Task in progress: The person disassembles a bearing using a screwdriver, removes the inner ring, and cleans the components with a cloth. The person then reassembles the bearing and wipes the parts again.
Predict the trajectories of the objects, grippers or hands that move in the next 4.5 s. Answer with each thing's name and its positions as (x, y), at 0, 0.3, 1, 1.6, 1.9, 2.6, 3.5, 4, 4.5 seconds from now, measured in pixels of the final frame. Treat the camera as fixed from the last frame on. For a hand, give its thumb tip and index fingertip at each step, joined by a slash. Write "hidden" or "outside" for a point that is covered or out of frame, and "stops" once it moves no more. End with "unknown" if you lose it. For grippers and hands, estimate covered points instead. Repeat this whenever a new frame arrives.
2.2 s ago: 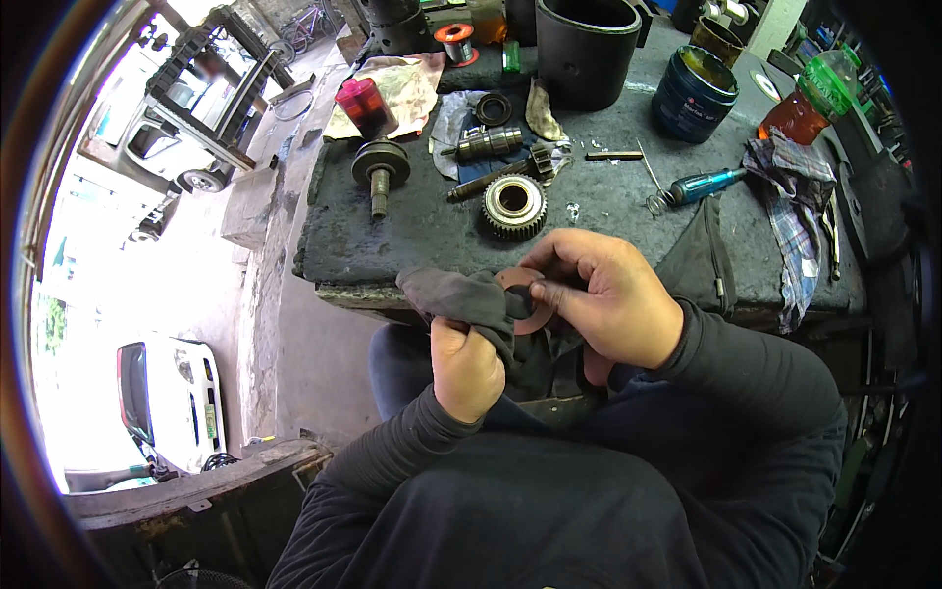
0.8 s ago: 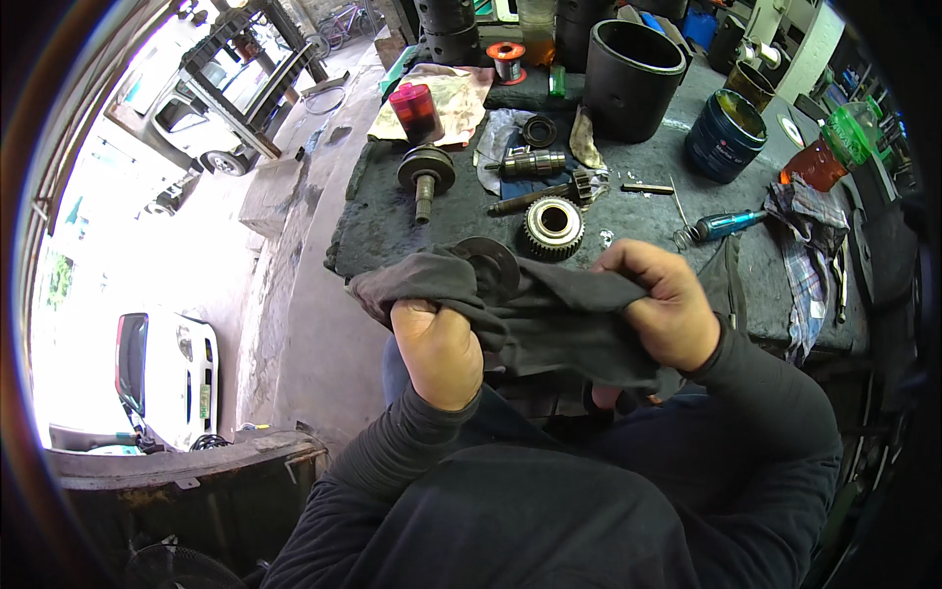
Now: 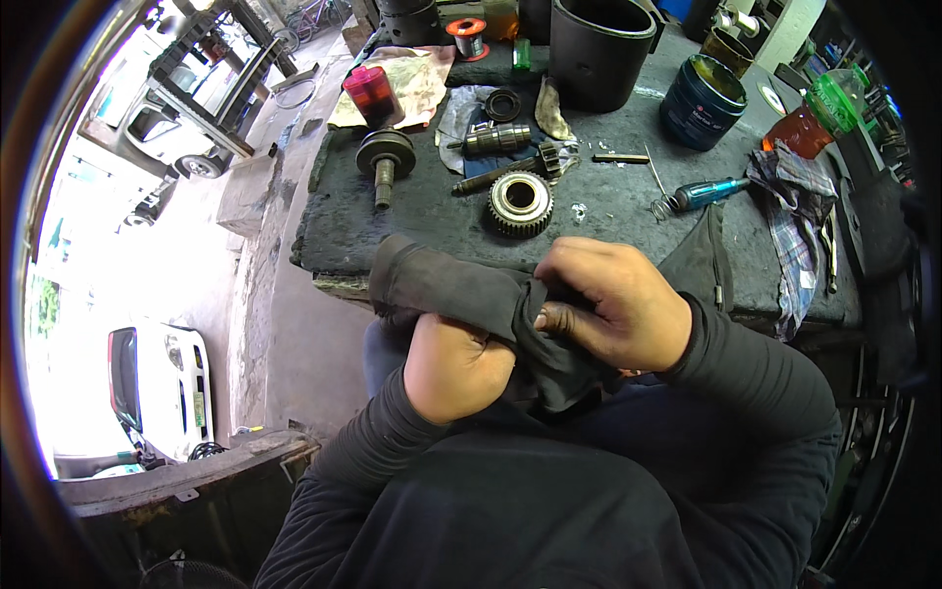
dark grey cloth: (493, 306) (482, 304) (481, 288) (478, 269) (523, 284) (495, 275) (495, 281) (510, 285) (494, 284)
thin flat metal washer: hidden hidden hidden hidden (533, 229) hidden hidden (531, 250) (513, 264)
left hand: (514, 322)/(531, 305) (477, 309)/(502, 286) (492, 297)/(514, 292) (489, 289)/(512, 275) (518, 303)/(525, 283) (498, 284)/(523, 277) (494, 300)/(515, 299) (513, 292)/(529, 285) (490, 283)/(501, 270)
right hand: (536, 324)/(545, 288) (536, 294)/(555, 268) (533, 278)/(529, 260) (537, 275)/(532, 264) (569, 208)/(559, 208) (537, 257)/(538, 254) (535, 265)/(527, 253) (546, 243)/(552, 235) (539, 250)/(534, 244)

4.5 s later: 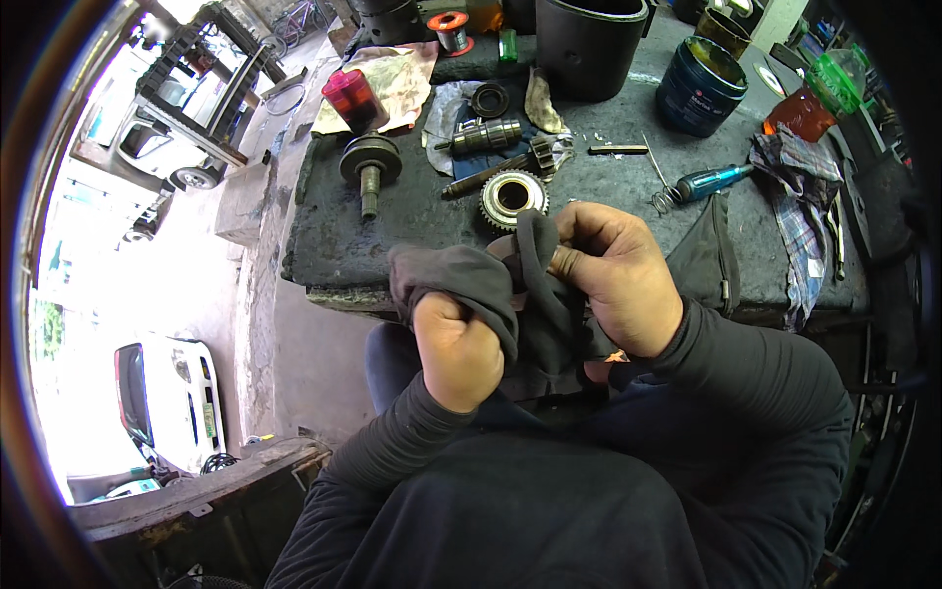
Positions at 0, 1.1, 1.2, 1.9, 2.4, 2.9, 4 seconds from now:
dark grey cloth: (493, 292) (462, 309) (458, 307) (406, 375) (428, 360) (453, 353) (466, 371)
thin flat metal washer: (512, 268) (433, 244) (415, 231) stops
thick shiny bearing ring: (514, 196) (514, 196) (514, 196) (514, 196) (514, 194) (487, 254) (450, 345)
left hand: (489, 290)/(500, 276) (484, 345)/(484, 310) (464, 330)/(463, 295) (420, 361)/(462, 325) (345, 380)/(396, 317) (436, 368)/(461, 305) (444, 363)/(416, 325)
right hand: (539, 255)/(533, 249) (465, 252)/(468, 252) (450, 239)/(452, 232) (563, 302)/(554, 288) (532, 216)/(535, 207) (524, 278)/(512, 264) (529, 414)/(489, 381)

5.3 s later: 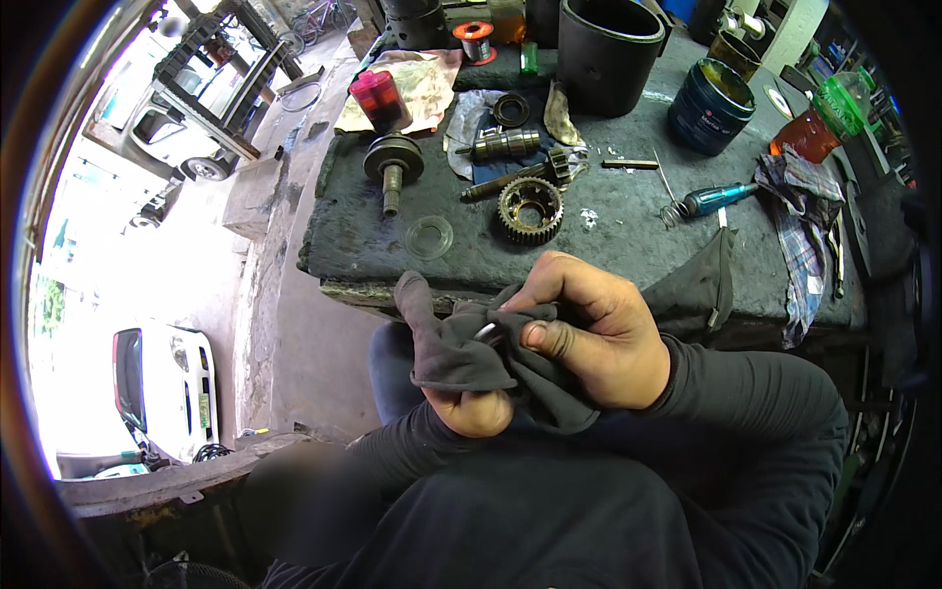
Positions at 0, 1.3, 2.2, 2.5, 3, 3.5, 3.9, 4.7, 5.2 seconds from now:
dark grey cloth: (493, 361) (493, 339) (494, 326) (469, 347) (451, 340) (444, 333) (469, 353) (456, 355) (451, 376)
thick shiny bearing ring: (487, 331) (479, 305) (458, 290) (452, 286) (501, 318) (546, 334) (513, 329) (501, 351) (432, 239)
left hand: (485, 340)/(481, 280) (476, 321)/(485, 315) (497, 355)/(523, 355) (440, 301)/(430, 279) (479, 339)/(466, 309) (463, 345)/(474, 301) (507, 367)/(516, 336) (477, 354)/(494, 339) (430, 359)/(459, 323)
right hand: (515, 338)/(512, 317) (514, 319)/(516, 297) (542, 323)/(538, 302) (509, 354)/(516, 333) (522, 314)/(515, 304) (573, 337)/(586, 343) (579, 337)/(548, 328) (517, 343)/(513, 324) (436, 212)/(432, 203)

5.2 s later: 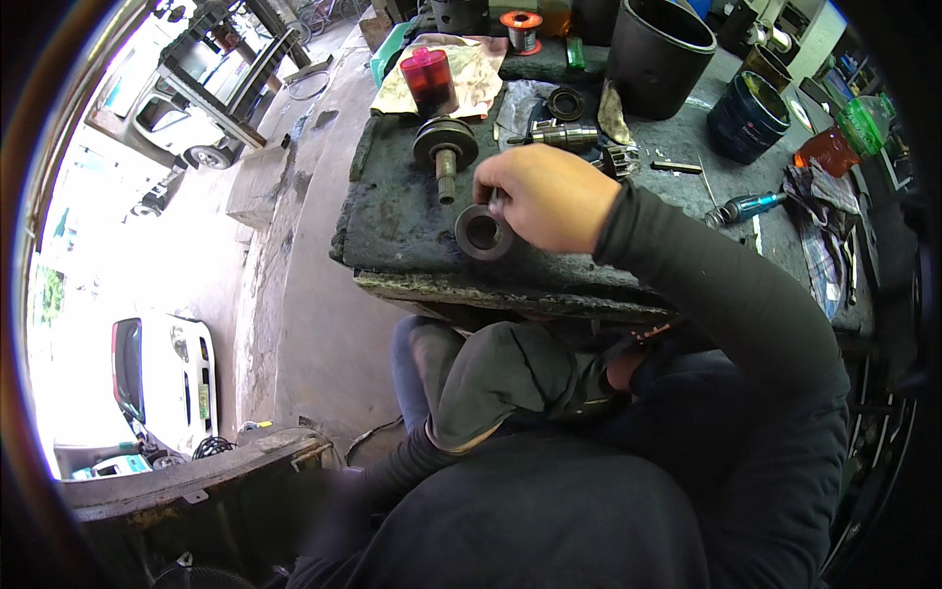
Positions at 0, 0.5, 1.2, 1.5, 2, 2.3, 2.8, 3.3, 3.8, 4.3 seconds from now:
dark grey cloth: (500, 375) (487, 358) (512, 362) (504, 366) (507, 346) (540, 392) (351, 366) hidden hidden hidden
toothed gear bearing housing: (587, 206) (587, 206) (587, 220) (602, 229) (598, 226) (598, 226) (598, 226) (598, 226) (598, 226) (609, 234)
left hand: (481, 358)/(506, 320) (517, 339)/(524, 319) (444, 360)/(492, 331) (452, 366)/(479, 343) (469, 348)/(493, 333) (546, 389)/(563, 355) (260, 365)/(285, 322) (348, 395)/(329, 378) (604, 285)/(580, 187) (606, 273)/(599, 197)
right hand: (491, 204)/(485, 194) (597, 232)/(588, 146) (587, 250)/(585, 160) (604, 263)/(603, 172) (730, 208)/(727, 182) (677, 397)/(642, 327) (624, 403)/(588, 371) (750, 231)/(764, 223) (763, 246)/(765, 229) (764, 241)/(768, 230)

